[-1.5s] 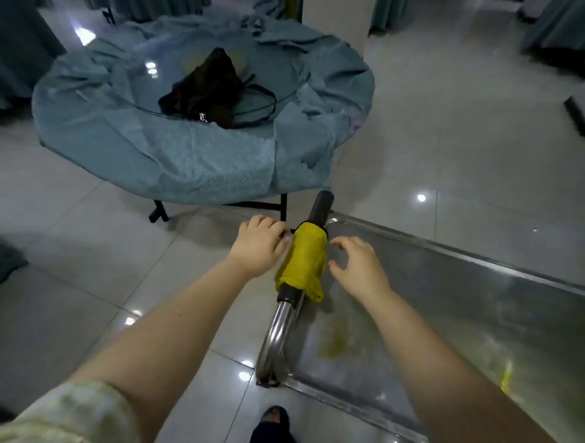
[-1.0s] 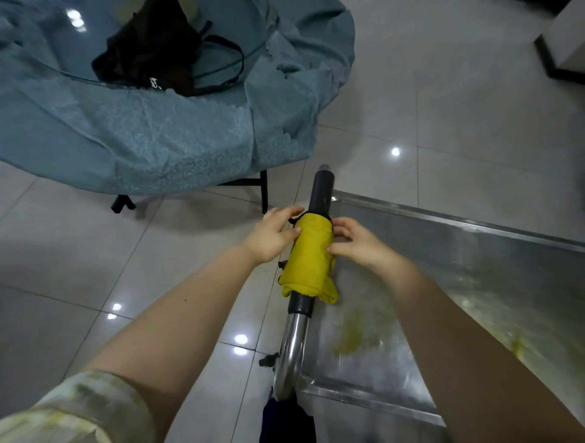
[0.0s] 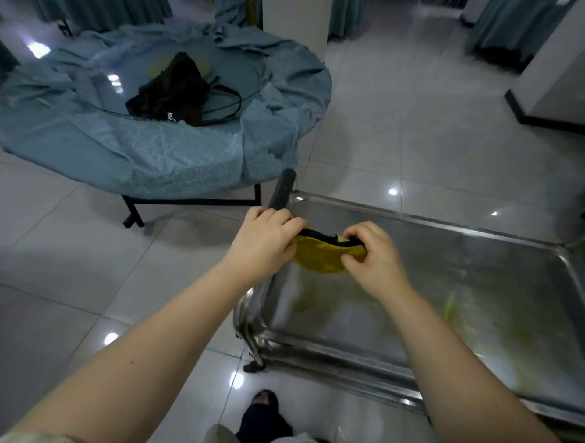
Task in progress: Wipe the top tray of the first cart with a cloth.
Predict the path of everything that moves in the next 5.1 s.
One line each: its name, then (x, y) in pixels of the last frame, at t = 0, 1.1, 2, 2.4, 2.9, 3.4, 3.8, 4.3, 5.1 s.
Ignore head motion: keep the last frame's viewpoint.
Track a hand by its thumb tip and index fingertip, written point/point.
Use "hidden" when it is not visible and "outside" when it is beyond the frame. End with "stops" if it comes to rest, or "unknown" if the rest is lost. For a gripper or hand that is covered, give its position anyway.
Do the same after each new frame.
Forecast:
yellow cloth with black trim: (322, 251) (301, 302) (325, 249) (320, 269) (333, 206) (319, 244) (311, 264) (316, 204) (359, 215)
left hand: (292, 244)/(301, 229) (325, 310)/(314, 282) (346, 254)/(338, 235) (344, 280)/(335, 259) (356, 214)/(347, 198) (346, 244)/(331, 225) (337, 274)/(329, 253) (339, 211)/(332, 196) (384, 223)/(373, 206)
right hand: (346, 258)/(341, 241) (363, 254)/(366, 239) (365, 246)/(370, 232) (365, 247)/(369, 232) (366, 249)/(371, 233) (363, 250)/(368, 234) (362, 250)/(366, 235) (362, 250)/(366, 234) (413, 252)/(415, 239)

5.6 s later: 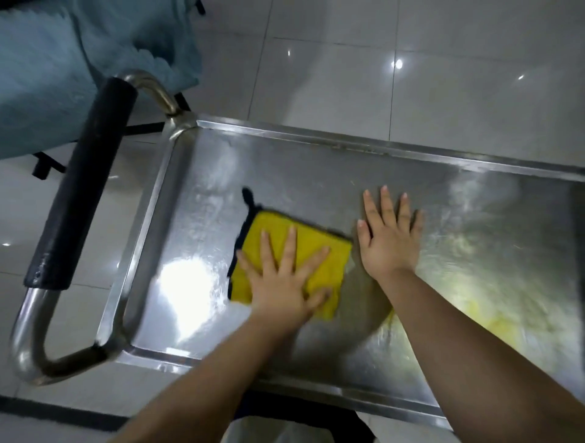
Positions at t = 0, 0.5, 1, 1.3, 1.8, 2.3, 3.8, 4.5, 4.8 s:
yellow cloth with black trim: (289, 263) (298, 325) (294, 170) (322, 332) (337, 328) (320, 317) (491, 220) (400, 211) (489, 293)
left hand: (330, 285)/(320, 243) (338, 356)/(328, 307) (335, 185)/(320, 151) (367, 360)/(356, 314) (281, 223)/(285, 194) (277, 220)/(282, 192) (302, 186)/(301, 157) (298, 187)/(299, 159) (300, 191)/(301, 163)
right hand: (363, 219)/(372, 192) (364, 221)/(372, 193) (367, 219)/(374, 192) (366, 222)/(371, 195) (302, 319)/(313, 282) (276, 321)/(286, 280) (459, 191)/(493, 178) (367, 196)/(391, 171) (449, 274)/(474, 249)

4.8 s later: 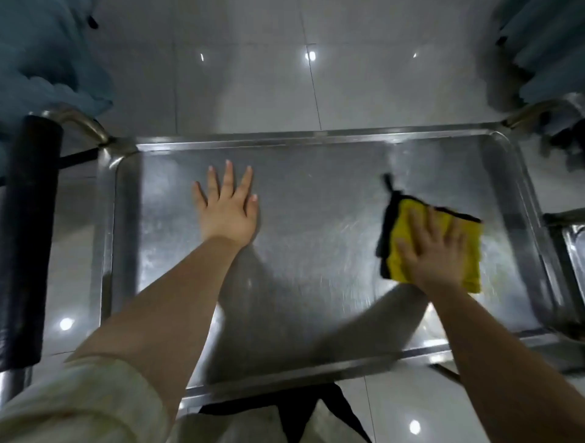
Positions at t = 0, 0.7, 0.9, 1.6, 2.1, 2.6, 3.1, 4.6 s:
yellow cloth with black trim: (431, 243) (433, 307) (368, 322) (420, 313) (484, 188) (510, 251) (412, 172) (524, 259)
left hand: (252, 193)/(246, 167) (276, 208)/(277, 185) (356, 225)/(357, 200) (363, 225)/(361, 198) (370, 227)/(368, 201) (374, 226)/(369, 200) (369, 231)/(366, 205) (323, 243)/(313, 217)
right hand: (398, 236)/(412, 209) (395, 290)/(417, 260) (328, 326)/(335, 287) (387, 324)/(386, 285) (451, 186)/(456, 159) (475, 257)/(470, 225) (384, 180)/(380, 150) (488, 257)/(492, 226)

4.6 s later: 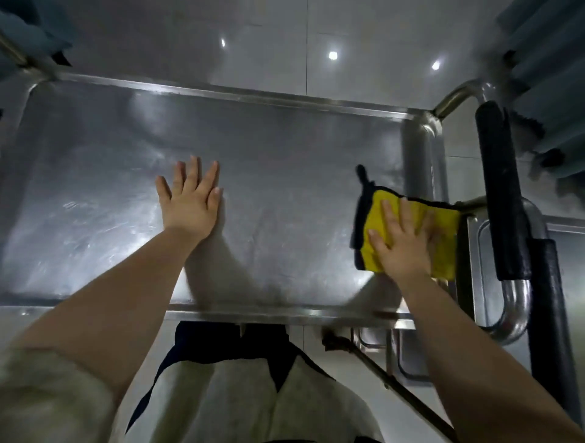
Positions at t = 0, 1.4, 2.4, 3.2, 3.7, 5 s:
yellow cloth with black trim: (408, 234) (315, 274) (241, 267) (282, 222) (312, 154) (284, 168)
left hand: (215, 189)/(213, 164) (134, 221)/(134, 192) (67, 214)/(72, 185) (89, 199)/(91, 171) (107, 185)/(107, 158) (99, 210)/(98, 182)
right hand: (373, 227)/(389, 200) (274, 267)/(298, 236) (207, 258)/(236, 228) (248, 202)/(281, 185) (280, 142)/(307, 125) (251, 162)/(276, 139)

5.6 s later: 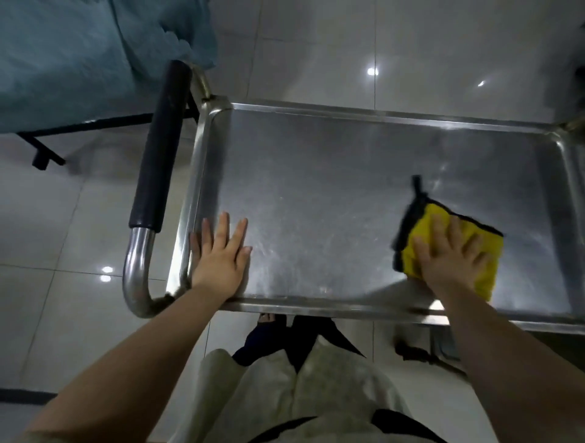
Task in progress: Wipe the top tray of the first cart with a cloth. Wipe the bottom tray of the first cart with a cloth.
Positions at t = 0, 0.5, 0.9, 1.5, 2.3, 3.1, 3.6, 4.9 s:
yellow cloth with black trim: (449, 248) (265, 256) (219, 263) (227, 148) (238, 245) (355, 205) (324, 245) (416, 352)
left hand: (245, 243)/(240, 216) (245, 225)/(240, 199) (251, 262)/(238, 230) (254, 148)/(246, 124) (268, 250)/(264, 217) (387, 206)/(373, 177) (357, 245)/(339, 213) (387, 357)/(404, 341)
right hand: (416, 237)/(440, 216) (271, 241)/(277, 211) (301, 197)/(308, 175) (299, 195)/(307, 173) (297, 189)/(305, 166) (425, 246)/(431, 224) (432, 248)/(440, 225) (456, 356)/(443, 343)

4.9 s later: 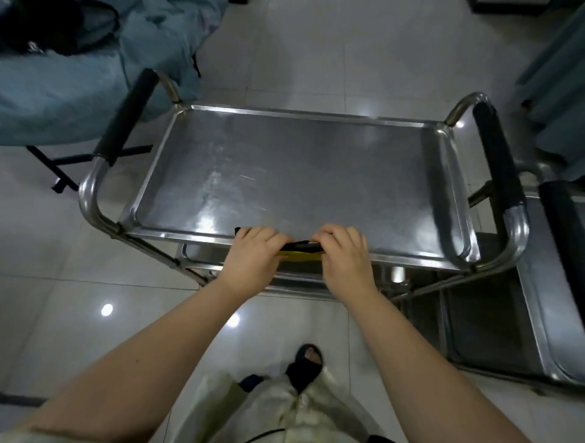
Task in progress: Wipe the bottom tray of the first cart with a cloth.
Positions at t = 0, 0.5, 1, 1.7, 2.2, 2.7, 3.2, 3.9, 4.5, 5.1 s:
yellow cloth with black trim: (298, 250) (290, 324) (321, 287) (328, 275) (331, 234) (334, 213) (344, 222) (392, 259) (373, 264) (342, 268)
left hand: (278, 256)/(288, 241) (276, 319)/(276, 307) (315, 279)/(314, 269) (302, 224)/(302, 211) (300, 223)/(298, 210) (301, 224)/(299, 211) (305, 226)/(302, 213) (308, 228)/(305, 214) stops
right hand: (329, 253)/(316, 240) (316, 335)/(308, 318) (337, 282)/(333, 273) (312, 275)/(316, 257) (315, 231)/(321, 217) (317, 209)/(325, 196) (330, 220)/(336, 206) (375, 250)/(386, 237) (356, 257)/(365, 243) (326, 266)/(331, 249)

